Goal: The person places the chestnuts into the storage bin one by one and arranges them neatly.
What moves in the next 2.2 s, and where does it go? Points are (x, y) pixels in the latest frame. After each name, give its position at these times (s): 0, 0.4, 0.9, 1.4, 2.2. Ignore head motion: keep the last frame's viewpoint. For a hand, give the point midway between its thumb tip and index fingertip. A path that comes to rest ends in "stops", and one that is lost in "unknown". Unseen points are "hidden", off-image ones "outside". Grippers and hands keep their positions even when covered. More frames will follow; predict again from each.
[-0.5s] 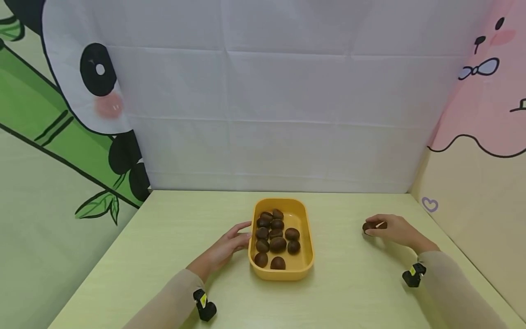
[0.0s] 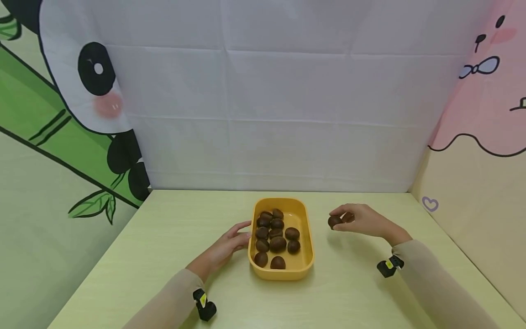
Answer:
brown chestnut: (334, 221) (307, 229) (295, 248) (293, 258) (292, 261)
right hand: (324, 221) (297, 229) (284, 249) (284, 259) (283, 259)

